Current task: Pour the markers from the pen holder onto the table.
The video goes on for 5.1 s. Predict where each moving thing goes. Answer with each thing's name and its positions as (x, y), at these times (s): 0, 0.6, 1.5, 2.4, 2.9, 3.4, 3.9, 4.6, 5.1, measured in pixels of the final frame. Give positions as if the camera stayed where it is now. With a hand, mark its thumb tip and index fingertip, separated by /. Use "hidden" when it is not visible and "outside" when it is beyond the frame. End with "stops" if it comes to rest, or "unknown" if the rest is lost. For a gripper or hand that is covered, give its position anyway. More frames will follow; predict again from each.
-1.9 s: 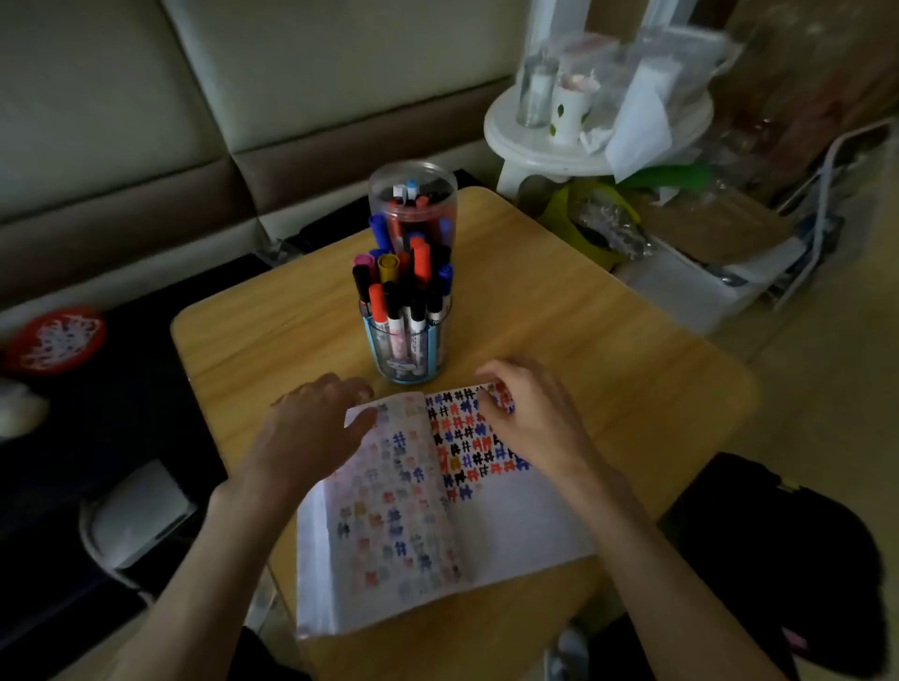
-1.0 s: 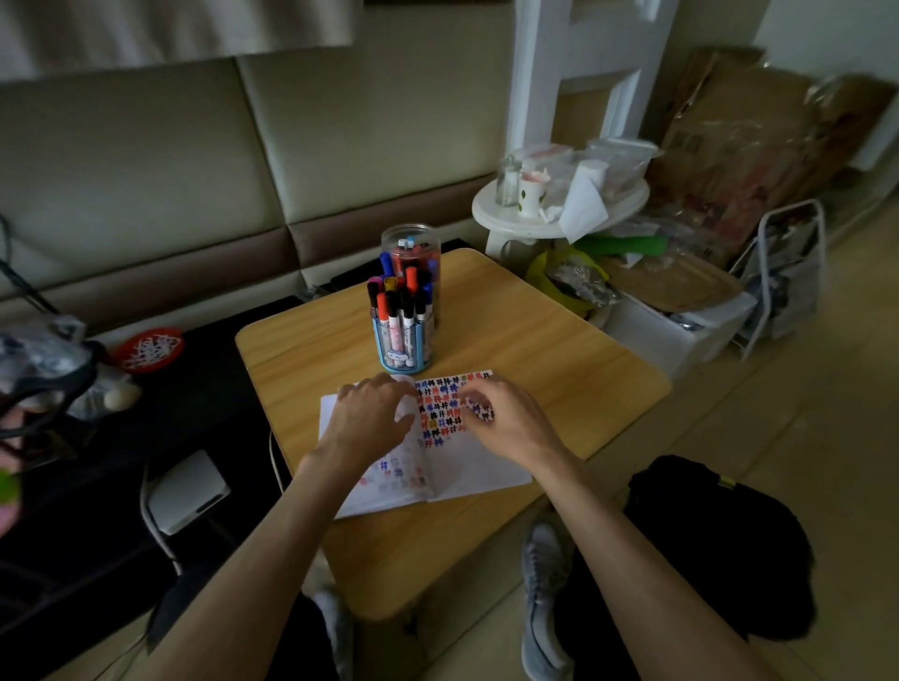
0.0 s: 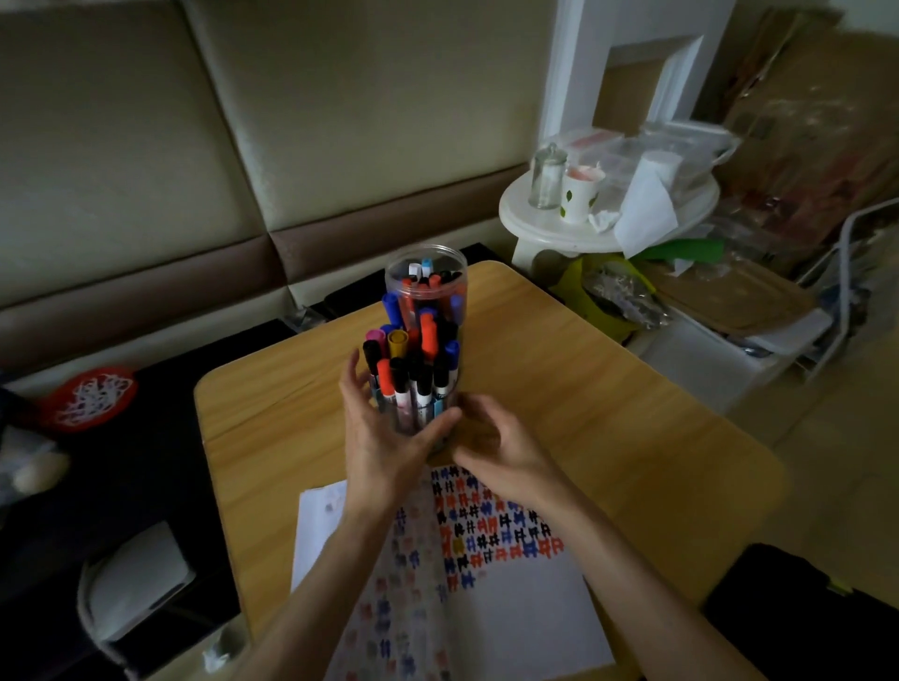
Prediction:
blue pen holder: (416, 411) (437, 407) (499, 390) (504, 389) (513, 390) (531, 386) (537, 382) (546, 381) (554, 378)
bunch of assorted markers: (412, 368) (417, 361) (447, 385) (450, 401) (457, 409) (457, 414) (460, 412) stops
left hand: (461, 416)/(362, 349) (472, 408)/(401, 354) (430, 403)/(376, 318) (386, 372)/(411, 369) (411, 411)/(424, 389) (388, 402)/(412, 389) (457, 446)/(429, 374) (449, 432)/(430, 403) (422, 432)/(427, 411)
right hand: (445, 447)/(448, 402) (485, 386)/(480, 369) (490, 398)/(521, 336) (491, 394)/(527, 321) (500, 388)/(534, 319) (519, 380)/(553, 320) (523, 378)/(559, 319) (533, 372)/(567, 319) (545, 364)/(578, 319)

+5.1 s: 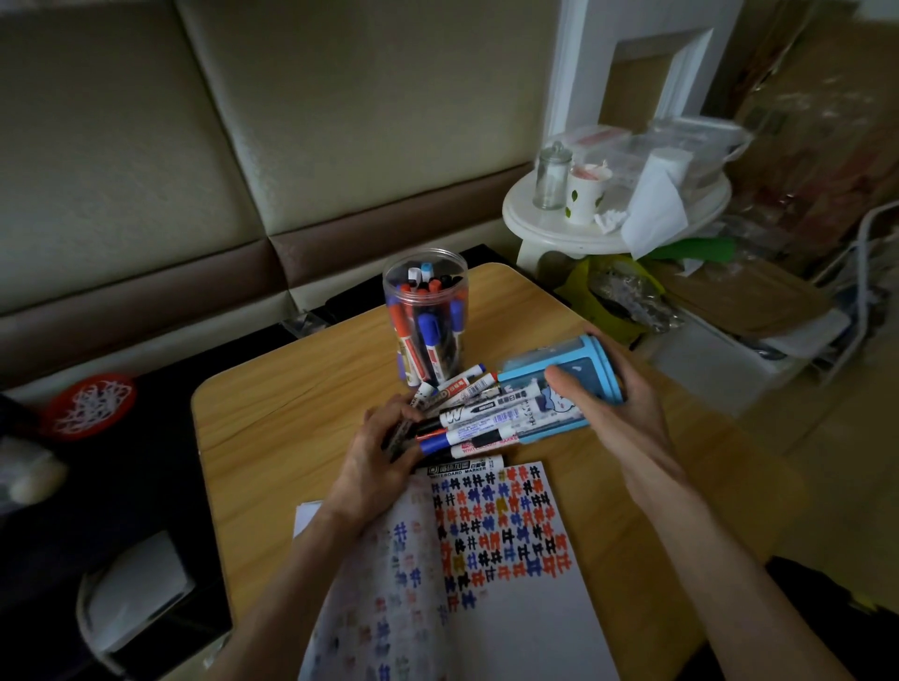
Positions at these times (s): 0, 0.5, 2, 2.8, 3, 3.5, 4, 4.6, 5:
blue pen holder: (559, 388) (561, 388) (620, 391) (635, 385) (628, 381) (628, 389) (660, 402) (642, 395) (584, 380)
bunch of assorted markers: (464, 418) (466, 416) (491, 423) (497, 421) (495, 419) (493, 425) (502, 429) (504, 427) (489, 424)
left hand: (421, 443)/(426, 422) (416, 463)/(441, 400) (457, 441)/(460, 402) (472, 458)/(465, 403) (472, 458)/(461, 402) (476, 467)/(466, 401) (484, 477)/(474, 401) (487, 478)/(475, 399) (480, 472)/(454, 395)
right hand: (550, 373)/(584, 324) (552, 374)/(587, 324) (615, 372)/(648, 335) (633, 363)/(662, 332) (626, 360)/(651, 336) (624, 365)/(653, 337) (657, 378)/(673, 374) (639, 371)/(656, 353) (581, 356)/(607, 326)

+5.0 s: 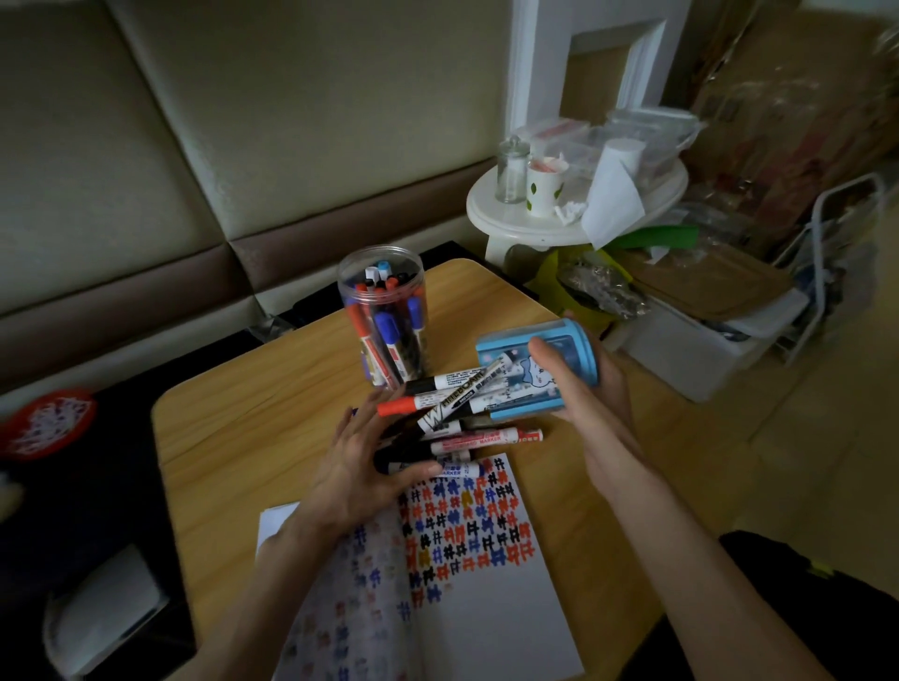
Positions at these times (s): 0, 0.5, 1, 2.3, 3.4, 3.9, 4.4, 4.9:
blue pen holder: (535, 369) (501, 364) (485, 370) (529, 378) (475, 414) (447, 405) (558, 394) (600, 402)
bunch of assorted markers: (442, 418) (422, 415) (410, 416) (422, 431) stops
left hand: (438, 466)/(413, 392) (399, 435)/(391, 404) (399, 450)/(360, 380) (407, 436)/(407, 399) (477, 473)/(417, 356) (474, 456)/(408, 348) (491, 473)/(441, 362) (485, 466)/(453, 382)
right hand: (529, 345)/(556, 315) (495, 338)/(522, 313) (479, 346)/(511, 316) (524, 352)/(551, 331) (486, 390)/(492, 358) (454, 482)/(476, 360) (538, 456)/(578, 362) (573, 447)/(616, 375)

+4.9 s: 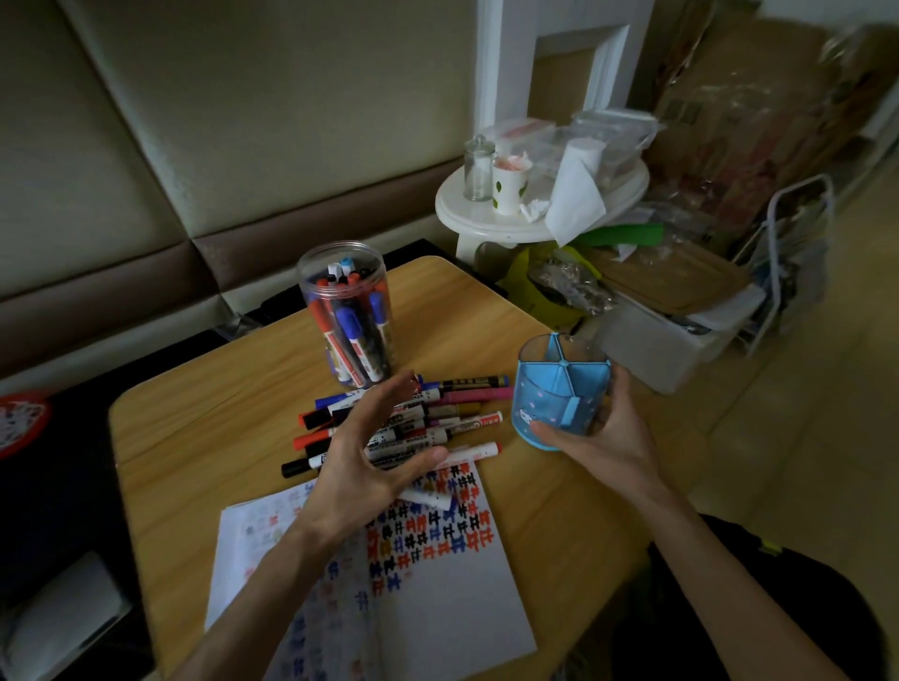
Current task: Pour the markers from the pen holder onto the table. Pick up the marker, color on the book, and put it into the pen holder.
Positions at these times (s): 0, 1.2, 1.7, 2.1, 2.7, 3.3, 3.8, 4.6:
blue pen holder: (559, 392) (528, 389) stops
white marker with blue cap: (417, 496) (395, 493) (414, 507) (441, 525) (455, 531) (450, 520) (447, 512) (452, 508)
left hand: (443, 455)/(414, 375) (373, 498)/(381, 457) (358, 538)/(360, 510) (391, 586)/(391, 544) (390, 581)/(409, 555) (397, 579)/(396, 552) (375, 567)/(397, 565) (386, 565)/(394, 580)
right hand: (531, 436)/(575, 366) (430, 505)/(441, 458) (449, 537)/(440, 522) (402, 558)/(400, 553) (408, 572)/(403, 566) (423, 539)/(413, 553) (416, 534)/(404, 543) (413, 524)/(410, 550)

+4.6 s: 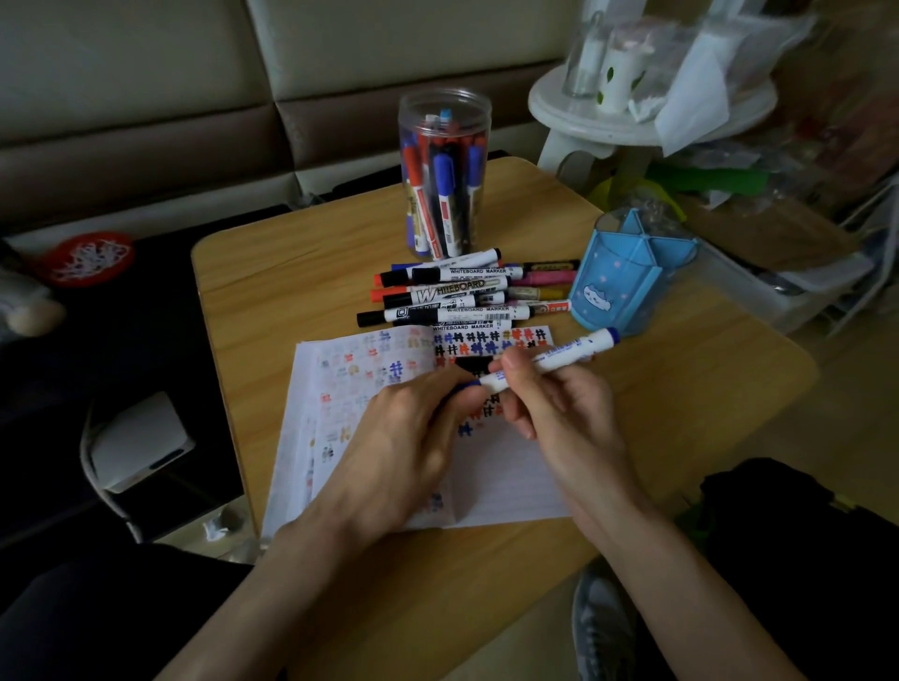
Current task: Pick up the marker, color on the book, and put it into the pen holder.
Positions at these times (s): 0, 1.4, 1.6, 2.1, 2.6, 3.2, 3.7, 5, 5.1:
white marker with blue cap: (541, 362) (674, 292) (579, 340) (562, 375) (554, 386) (548, 388) (547, 389) (532, 379) (532, 379)
left hand: (480, 385)/(482, 407) (416, 379)/(421, 422) (449, 400)/(456, 399) (437, 409)/(450, 391) (439, 408)/(442, 394) (442, 412)/(442, 393) (443, 411)/(443, 392) (458, 405)/(462, 382) (458, 401)/(469, 378)
right hand: (513, 352)/(497, 389) (665, 275)/(631, 293) (571, 326)/(539, 346) (520, 380)/(510, 378) (503, 397)/(508, 399) (499, 404)/(502, 407) (499, 403)/(501, 410) (509, 391)/(501, 381) (509, 391)/(501, 380)

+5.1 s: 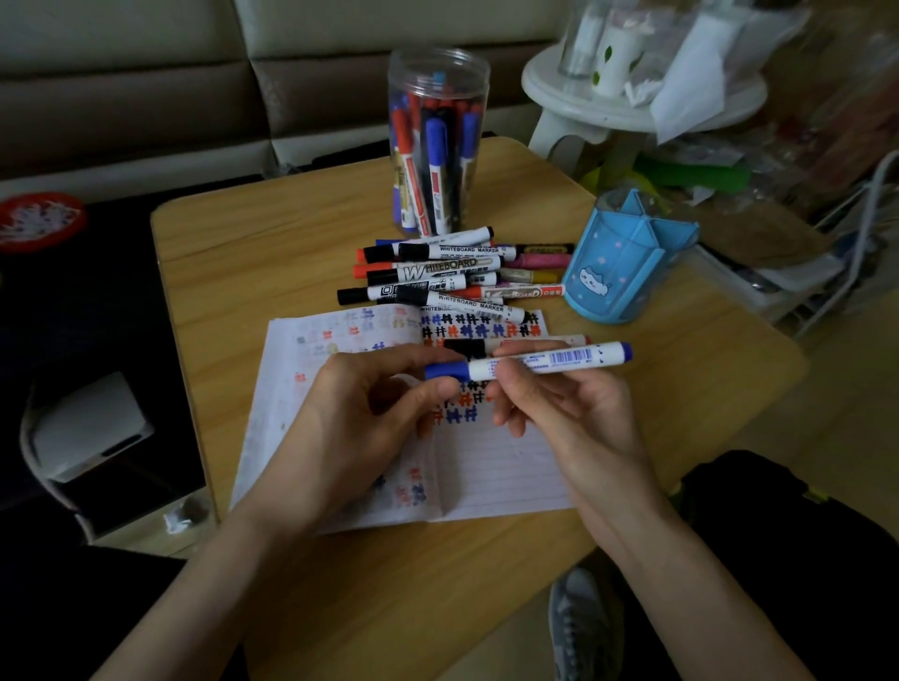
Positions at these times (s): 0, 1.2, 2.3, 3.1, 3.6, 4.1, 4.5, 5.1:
white marker with blue cap: (528, 362) (539, 237) (625, 207) (648, 242) stops
red-labelled white marker with black cap: (513, 344) (513, 344) (513, 344) (511, 354) (550, 347) (670, 333) (583, 366) (561, 380)
left hand: (450, 383)/(461, 359) (492, 266)/(492, 248) (635, 178)/(612, 179) (491, 358)/(476, 337) (507, 386)/(496, 357) (430, 352)/(440, 363) (453, 383)/(452, 362) (446, 380)/(450, 366)
right hand: (505, 374)/(496, 362) (571, 319)/(592, 270) (672, 301)/(693, 259) (611, 326)/(620, 302) (523, 343)/(515, 379) (625, 330)/(600, 346) (537, 374)/(530, 372) (504, 388)/(506, 392)

